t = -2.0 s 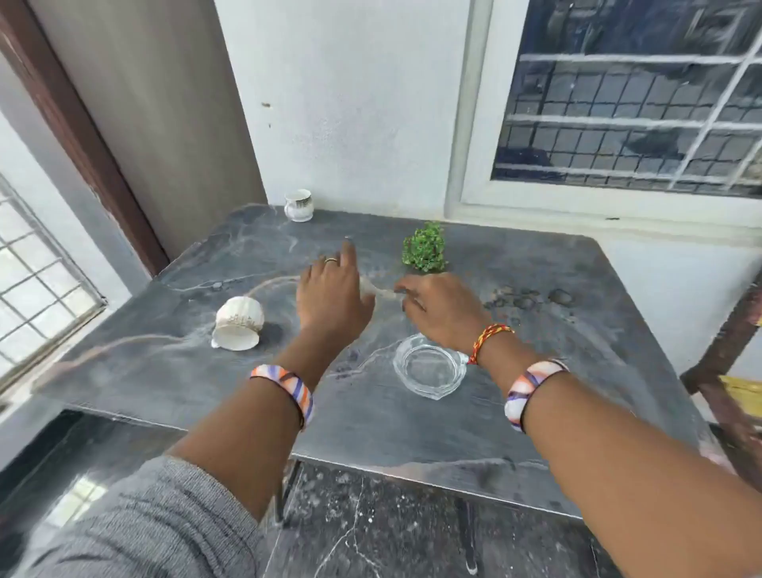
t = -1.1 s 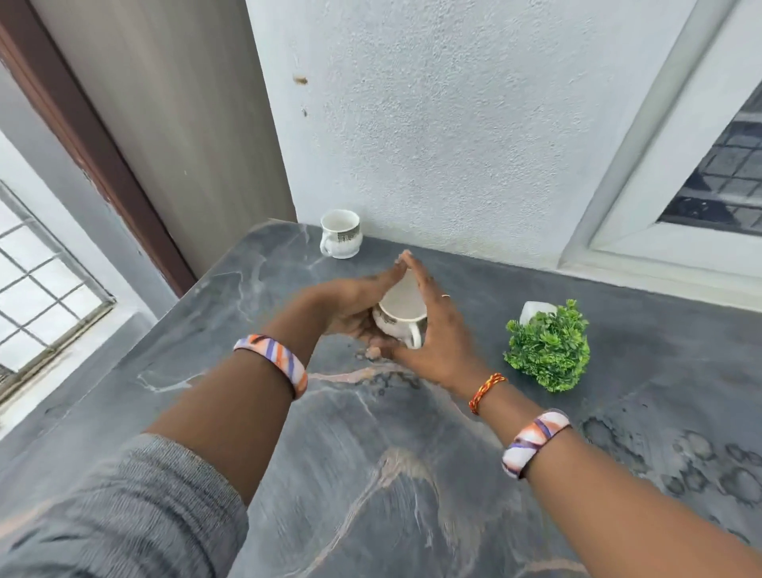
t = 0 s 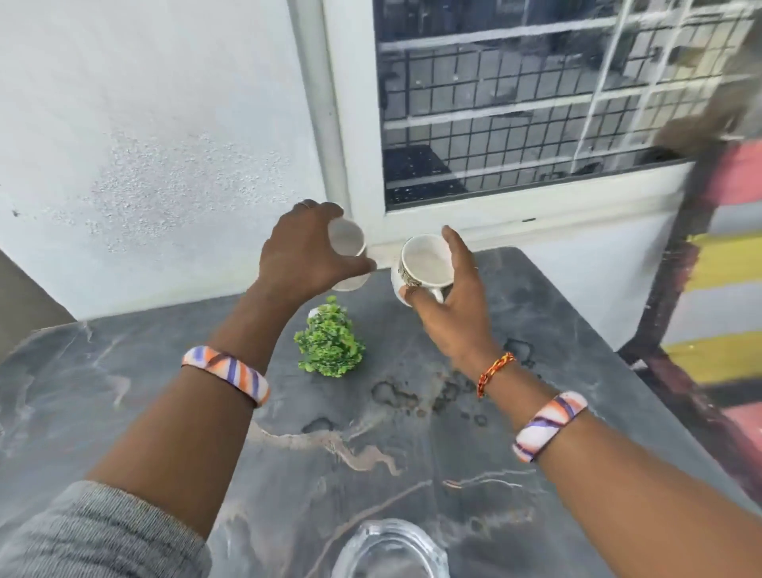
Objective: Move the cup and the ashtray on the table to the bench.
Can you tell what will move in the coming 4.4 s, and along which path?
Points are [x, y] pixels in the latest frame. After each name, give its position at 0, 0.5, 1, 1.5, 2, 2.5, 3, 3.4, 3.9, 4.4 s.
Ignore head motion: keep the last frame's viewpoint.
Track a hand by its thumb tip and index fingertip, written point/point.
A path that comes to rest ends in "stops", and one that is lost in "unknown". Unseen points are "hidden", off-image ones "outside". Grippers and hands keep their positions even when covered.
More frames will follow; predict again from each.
white ceramic cup: [424, 269] outside outside outside outside outside stops
white ceramic cup: [348, 253] outside outside outside outside outside stops
clear glass ashtray: [391, 554] [391, 554] [391, 554] [391, 554] [391, 554] [391, 554] [391, 554] [391, 554] outside [439, 334]
small green potted plant: [329, 340] [329, 340] [329, 340] [329, 340] [329, 340] [329, 340] [329, 340] [329, 340] [329, 340] [361, 349]
left hand: [378, 260]/[345, 212] outside outside outside outside outside outside [632, 387]/[568, 354] outside/[358, 553] [419, 315]/[355, 271]
right hand: [405, 283]/[441, 223] outside outside outside outside outside outside [670, 392]/[654, 400] [485, 525]/[453, 505] [455, 307]/[454, 322]

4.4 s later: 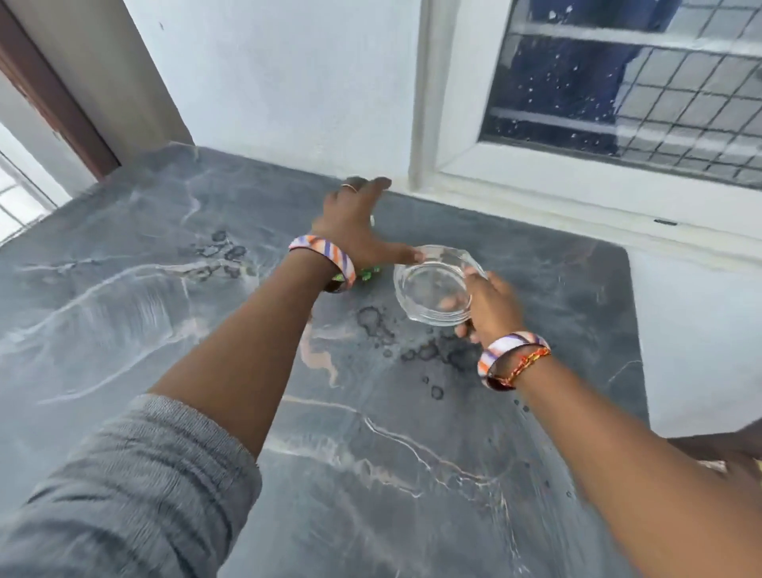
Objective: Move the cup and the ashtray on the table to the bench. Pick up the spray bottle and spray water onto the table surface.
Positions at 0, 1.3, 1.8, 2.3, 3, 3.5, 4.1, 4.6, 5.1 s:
clear glass ashtray: [437, 285] outside outside hidden outside outside stops
small green potted plant: [364, 265] outside outside hidden outside outside stops
left hand: [419, 254]/[384, 182] outside unknown
right hand: [467, 265]/[454, 279] outside unknown

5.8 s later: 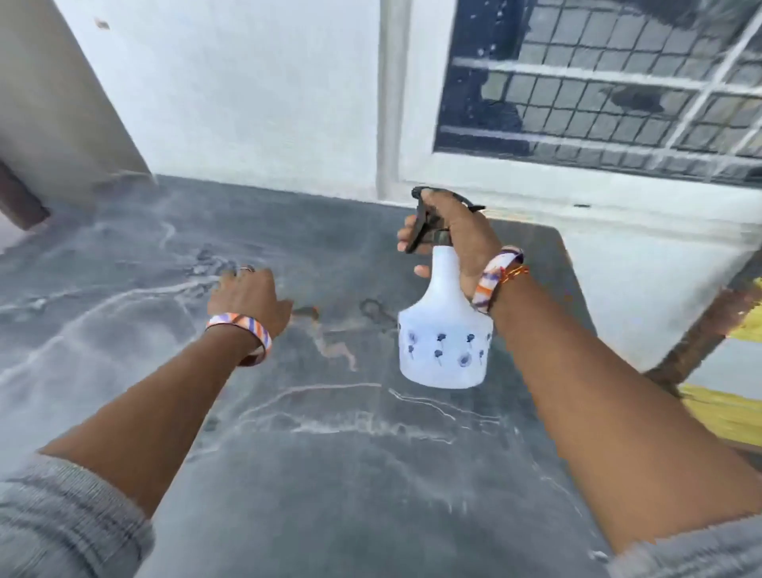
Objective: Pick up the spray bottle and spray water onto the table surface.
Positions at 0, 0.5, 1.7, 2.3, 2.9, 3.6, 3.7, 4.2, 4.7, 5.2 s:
white spray bottle with black trigger: [444, 322] [331, 308] outside outside outside outside outside outside outside outside
left hand: [289, 301]/[265, 284] [225, 316]/[224, 317] [270, 498]/[282, 489] outside outside outside outside outside outside outside
right hand: [417, 198]/[408, 223] [266, 208]/[270, 235] [534, 537]/outside [133, 559]/outside [94, 434]/[69, 471] outside outside outside outside outside

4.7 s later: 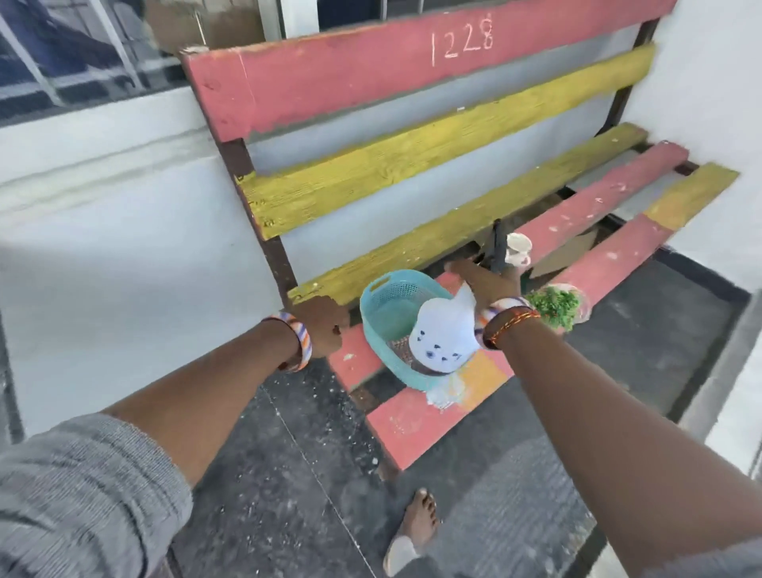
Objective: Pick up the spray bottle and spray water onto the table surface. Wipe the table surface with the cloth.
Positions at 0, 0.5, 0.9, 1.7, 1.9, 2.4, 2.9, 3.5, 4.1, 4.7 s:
white spray bottle with black trigger: [446, 328] [398, 300] stops
red and white checkered cloth: [411, 355] [411, 355] [404, 353] [423, 332] [427, 336] [171, 410] outside outside outside outside
left hand: [336, 329]/[338, 327] [362, 325]/[351, 325] [371, 320]/[362, 314] [382, 326]/[375, 305] [407, 360]/[391, 288] [154, 386]/[149, 398] outside outside outside outside
right hand: [444, 263]/[465, 262] [400, 287]/[422, 276] [406, 333]/[419, 320] [447, 323]/[435, 310] [459, 324]/[449, 307] [168, 354]/[152, 383] outside outside outside outside

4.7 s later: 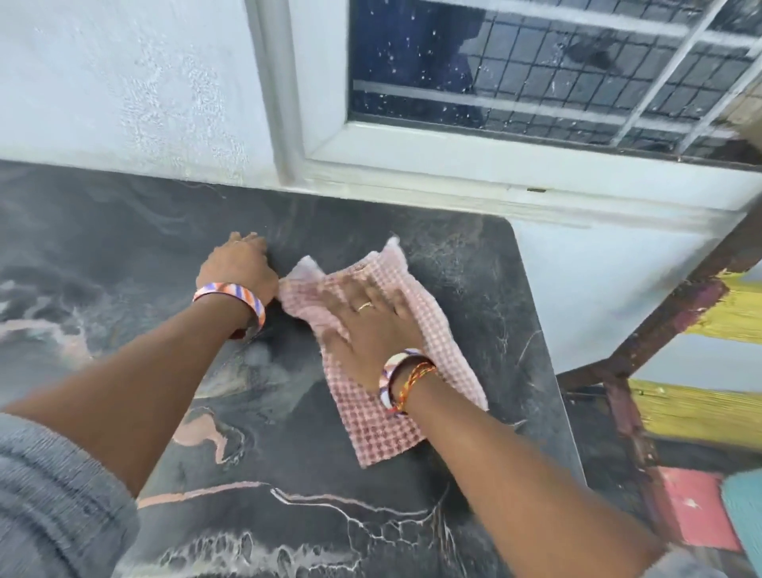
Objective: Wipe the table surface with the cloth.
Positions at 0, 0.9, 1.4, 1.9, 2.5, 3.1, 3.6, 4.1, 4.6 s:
red and white checkered cloth: [381, 352] [494, 262] [409, 257] [530, 441] [284, 442] outside outside outside outside
left hand: [257, 265]/[261, 249] [280, 256]/[274, 236] [271, 250]/[275, 237] [370, 292]/[375, 266] [170, 306]/[163, 346] outside outside outside outside
right hand: [328, 322]/[325, 278] [462, 230]/[473, 212] [372, 226]/[378, 202] [543, 375]/[567, 380] [198, 414]/[204, 361] outside/[622, 566] outside outside outside/[203, 559]

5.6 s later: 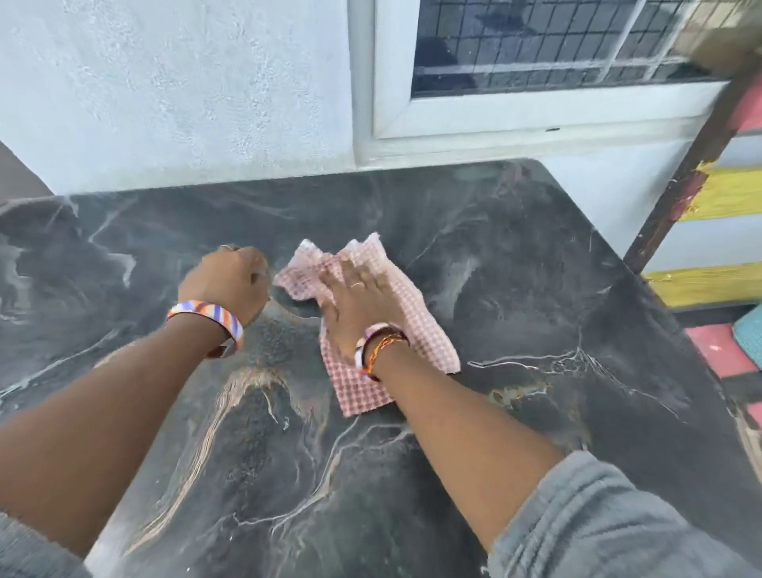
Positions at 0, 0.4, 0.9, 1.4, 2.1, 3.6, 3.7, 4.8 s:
red and white checkered cloth: [369, 322] [496, 268] [386, 222] [176, 242] [21, 272] outside outside outside
left hand: [251, 271]/[261, 266] [276, 230]/[279, 230] [207, 196]/[223, 192] [16, 224]/[21, 221] outside outside outside unknown
right hand: [327, 299]/[324, 265] [457, 243]/[465, 218] [346, 196]/[362, 175] [124, 217]/[153, 187] outside outside outside outside/[92, 520]

